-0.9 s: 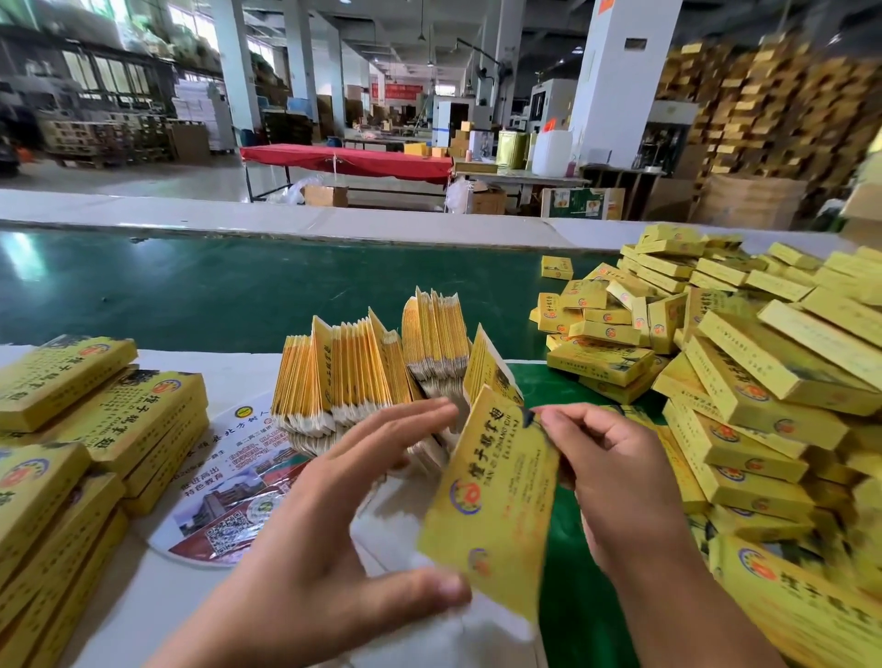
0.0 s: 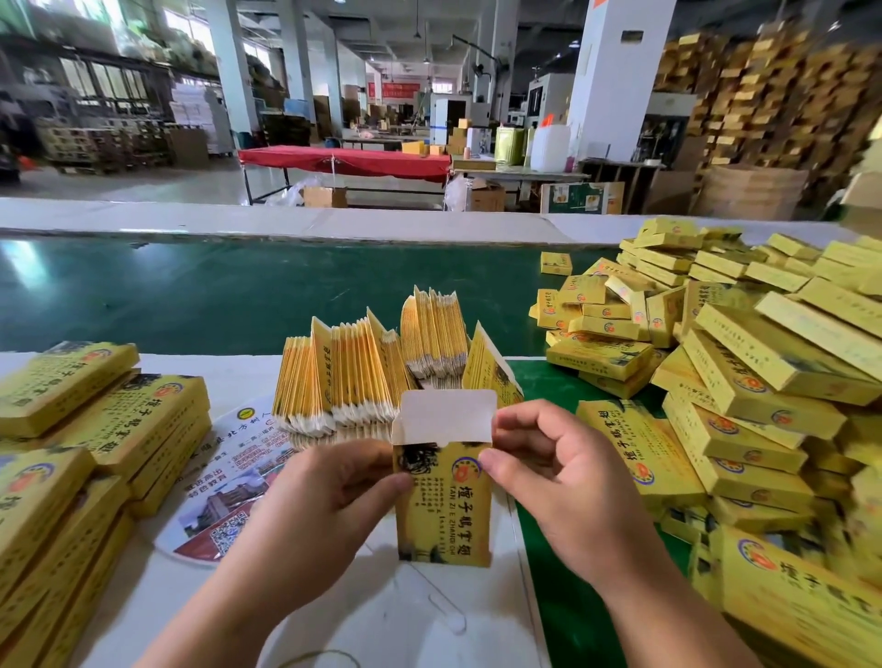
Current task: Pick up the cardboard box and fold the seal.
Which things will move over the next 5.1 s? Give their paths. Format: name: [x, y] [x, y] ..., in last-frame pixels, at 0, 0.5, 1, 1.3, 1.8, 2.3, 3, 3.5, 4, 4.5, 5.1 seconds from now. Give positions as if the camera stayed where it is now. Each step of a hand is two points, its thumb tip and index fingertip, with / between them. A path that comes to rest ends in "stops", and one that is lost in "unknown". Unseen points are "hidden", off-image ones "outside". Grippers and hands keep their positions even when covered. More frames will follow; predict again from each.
small yellow cardboard box: [444, 493] [436, 493] [434, 495] [436, 497] [427, 501] [425, 508] [425, 509] [428, 476] [442, 479] [437, 481] [449, 508]
left hand: [409, 477]/[423, 486] [405, 466]/[398, 423] [421, 482]/[421, 456] [423, 468]/[418, 463] [411, 465]/[395, 389] [406, 462]/[409, 447] [412, 460]/[411, 445] [482, 523]/[424, 415] [472, 541]/[437, 417] [462, 525]/[414, 412] [432, 465]/[443, 440]
right hand: [478, 459]/[485, 433] [482, 460]/[489, 419] [476, 460]/[464, 431] [476, 460]/[471, 469] [471, 464]/[478, 405] [465, 469]/[460, 453] [463, 462]/[462, 457] [455, 459]/[472, 475] [474, 447]/[465, 459] [458, 451]/[442, 462] [469, 459]/[458, 444]

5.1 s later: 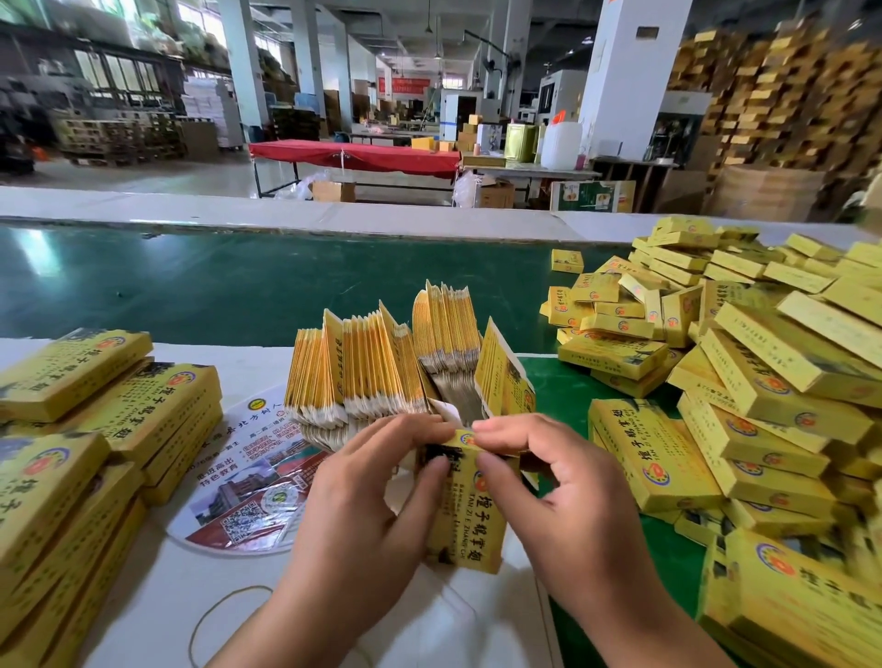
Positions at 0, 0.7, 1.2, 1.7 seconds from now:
left hand: [447, 459]/[458, 434] [457, 476]/[448, 428] unknown
right hand: [484, 455]/[473, 439] [493, 462]/[490, 441] unknown

